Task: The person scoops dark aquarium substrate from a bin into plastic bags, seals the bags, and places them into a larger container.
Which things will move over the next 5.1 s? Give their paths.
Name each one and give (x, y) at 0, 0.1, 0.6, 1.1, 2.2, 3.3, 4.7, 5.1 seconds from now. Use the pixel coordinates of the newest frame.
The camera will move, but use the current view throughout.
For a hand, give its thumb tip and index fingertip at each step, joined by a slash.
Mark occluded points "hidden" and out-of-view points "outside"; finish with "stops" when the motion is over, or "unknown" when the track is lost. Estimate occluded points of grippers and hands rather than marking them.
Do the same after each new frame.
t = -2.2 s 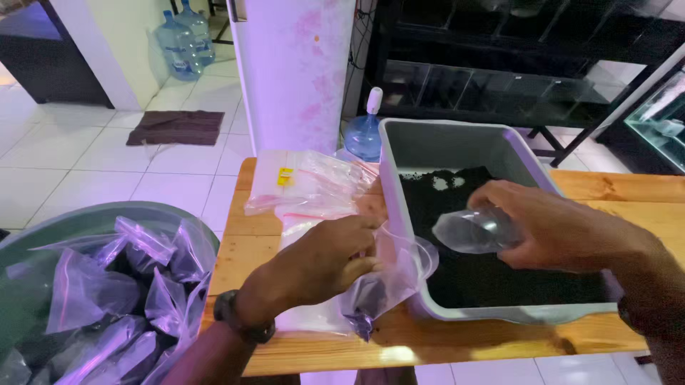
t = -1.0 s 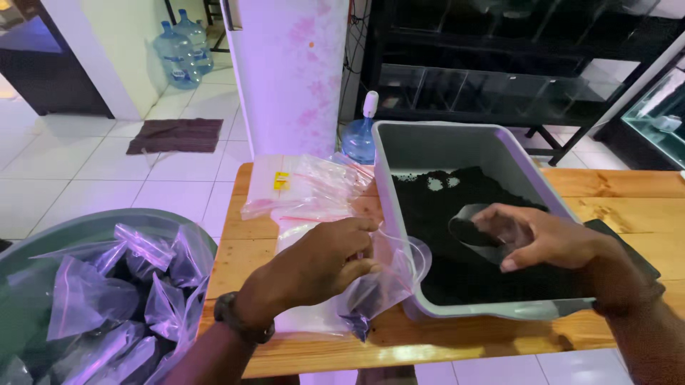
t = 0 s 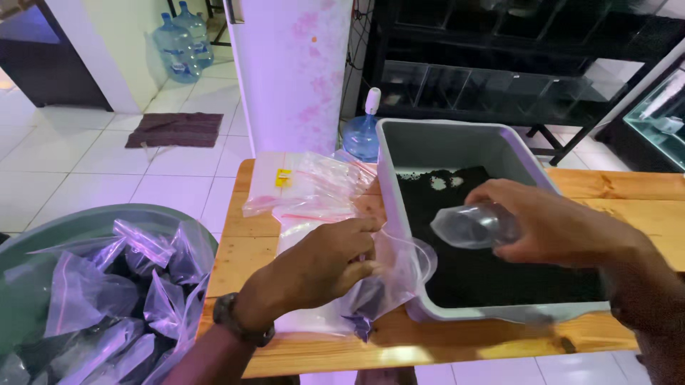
clear plastic bottle scoop: (473, 227) (490, 225) (449, 245) (481, 228) (464, 231) (439, 205) stops
clear zip bag: (383, 282) (384, 281) (385, 280) (388, 283) (383, 282) (376, 269) (325, 283) (327, 285)
left hand: (377, 269)/(362, 265) (376, 268)/(360, 266) (374, 268)/(361, 268) (381, 271)/(364, 267) (376, 271)/(362, 269) (354, 220)/(356, 221) (317, 318)/(307, 287) (316, 323)/(313, 286)
right hand: (501, 253)/(469, 211) (517, 248)/(492, 213) (468, 267)/(453, 245) (495, 262)/(471, 227) (474, 270)/(461, 204) (429, 264)/(428, 260) (316, 326)/(324, 284) (318, 324)/(328, 283)

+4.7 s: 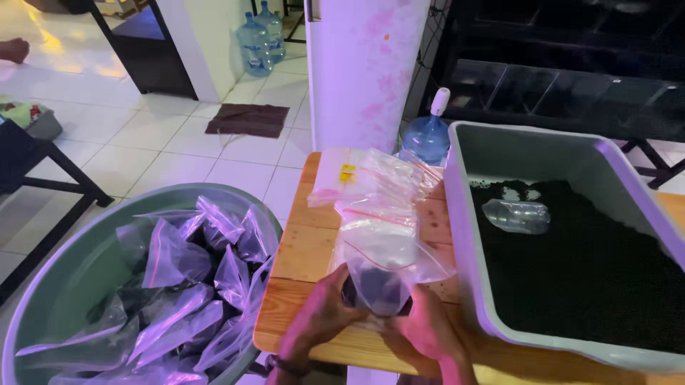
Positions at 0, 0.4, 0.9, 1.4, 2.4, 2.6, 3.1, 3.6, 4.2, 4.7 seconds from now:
clear zip bag: (383, 280) (385, 283) (385, 282) (386, 294) (380, 296) (379, 298) (380, 301) (374, 301) (387, 299) (380, 291)
left hand: (374, 313)/(366, 281) (372, 317)/(372, 281) (353, 271)/(365, 262) (358, 273)/(360, 277) (362, 269)/(367, 271) (376, 273)/(371, 265) (384, 277)/(382, 275) (335, 267)/(329, 248) (386, 272)/(386, 268) (355, 263)/(354, 259)
right hand: (371, 321)/(382, 281) (373, 319)/(386, 281) (416, 287)/(407, 268) (428, 282)/(420, 283) (399, 277)/(402, 272) (399, 282)/(404, 266) (390, 282)/(392, 279) (396, 279)/(401, 280) (453, 285)/(457, 278) (450, 271)/(448, 263)

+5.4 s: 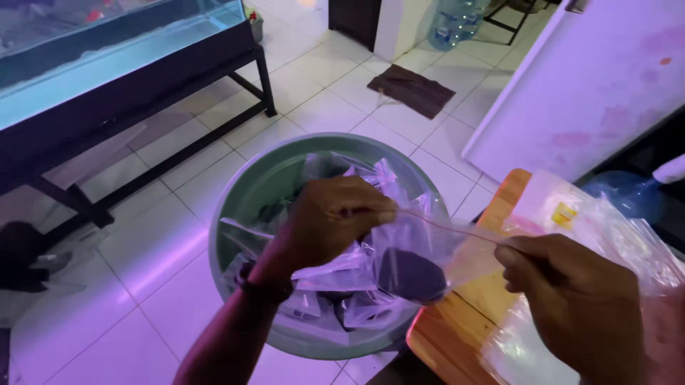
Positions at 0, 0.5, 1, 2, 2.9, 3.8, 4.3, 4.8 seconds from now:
clear zip bag: (420, 259) (313, 204) (313, 229) (347, 247) (328, 249) stops
clear zip bag: hidden hidden hidden hidden (562, 341) (594, 354) (587, 352) (588, 355)
left hand: (392, 216)/(395, 212) (276, 192)/(280, 187) (281, 231)/(286, 232) (363, 267)/(361, 235) (546, 313)/(523, 289) (549, 283)/(546, 279) (560, 287)/(559, 280) (567, 290)/(569, 283)
right hand: (503, 255)/(502, 250) (346, 188)/(347, 190) (340, 223)/(340, 229) (358, 252)/(367, 237) (572, 366)/(590, 359) outside/(628, 374) outside/(620, 370) outside/(576, 372)

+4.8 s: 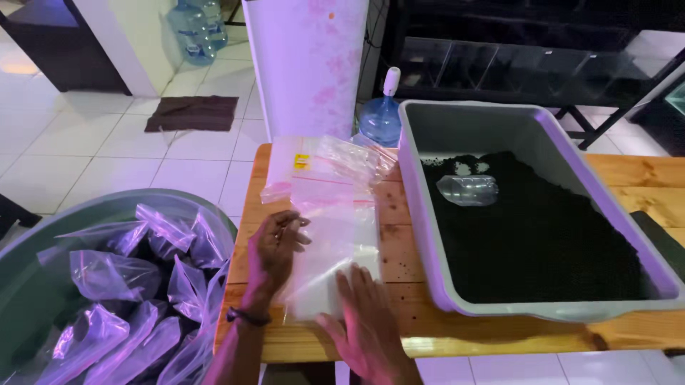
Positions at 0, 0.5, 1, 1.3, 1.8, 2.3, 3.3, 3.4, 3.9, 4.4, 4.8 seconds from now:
clear zip bag: (332, 257) (348, 263) (346, 253) (350, 242) (330, 281) (330, 283) (329, 269) (327, 269) (323, 273) (317, 269) (328, 264)
left hand: (295, 222)/(298, 215) (331, 235)/(335, 228) (331, 235)/(334, 234) (328, 247)/(325, 248) (293, 250)/(310, 253) (312, 254)/(325, 258) (363, 305)/(356, 292) (362, 301)/(357, 300) (348, 301)/(352, 295) (319, 289)/(312, 277) (332, 305)/(354, 284)
right hand: (319, 318)/(339, 272) (365, 311)/(389, 270) (368, 313)/(396, 274) (381, 280)/(372, 268) (359, 285)/(357, 274) (354, 285)/(342, 282) (354, 303)/(357, 313) (351, 305)/(351, 314) (353, 301)/(349, 301) (366, 282)/(368, 277) (381, 273)/(368, 256)

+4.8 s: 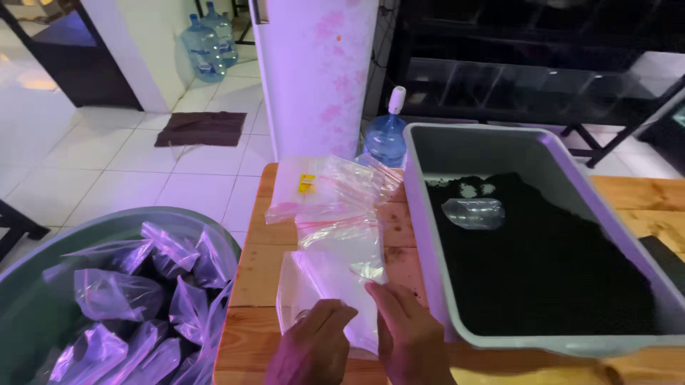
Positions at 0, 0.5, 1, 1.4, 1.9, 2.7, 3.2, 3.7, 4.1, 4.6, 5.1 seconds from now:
clear plastic bottle scoop: (473, 214) (473, 214) (473, 214) (473, 214) (473, 214) (467, 198) (456, 229) (509, 226) (529, 227) (493, 233) (531, 232)
clear zip bag: (330, 291) (371, 301) (364, 293) (367, 301) (391, 322) (408, 268) (409, 267) (430, 274) (438, 275) (434, 274) (439, 271)
left hand: (333, 332)/(356, 311) (366, 346)/(360, 331) (352, 321)/(376, 299) (360, 328)/(355, 323) (371, 339)/(357, 328) (394, 268)/(379, 265) (399, 264)/(385, 261) (434, 260)/(414, 254) (447, 256)/(428, 248) (441, 252)/(426, 247) (436, 256)/(415, 252)
right hand: (383, 301)/(370, 283) (422, 302)/(408, 284) (404, 298)/(391, 282) (414, 295)/(403, 279) (430, 304)/(417, 299) (484, 212)/(464, 182) (468, 242)/(458, 228) (522, 268)/(493, 220) (560, 264)/(511, 211) (520, 268)/(473, 222) (556, 258)/(535, 228)

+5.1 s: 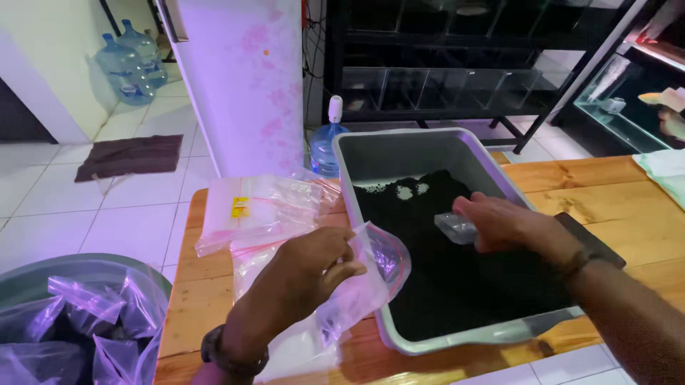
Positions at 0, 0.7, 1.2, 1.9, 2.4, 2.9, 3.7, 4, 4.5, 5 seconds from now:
clear plastic bottle scoop: (457, 227) (429, 237) (449, 221) (398, 241) (452, 265) (425, 266) (424, 238) (389, 250) (463, 253) (424, 301)
clear zip bag: (366, 284) (363, 284) (362, 285) (357, 290) (356, 287) (357, 287) (355, 292) (353, 297) (354, 289) (358, 289)
left hand: (363, 269)/(341, 269) (365, 269)/(341, 268) (367, 270)/(347, 265) (360, 268)/(341, 265) (352, 273)/(329, 271) (354, 273)/(332, 272) (357, 276)/(338, 272) (356, 277)/(341, 272) (348, 279)/(325, 277) (353, 282)/(329, 280)
right hand: (482, 248)/(462, 222) (450, 266)/(423, 236) (479, 256)/(438, 208) (423, 269)/(389, 227) (473, 287)/(455, 258) (436, 294)/(408, 264) (451, 270)/(422, 221) (413, 284)/(374, 226) (499, 281)/(464, 245) (450, 325)/(406, 301)

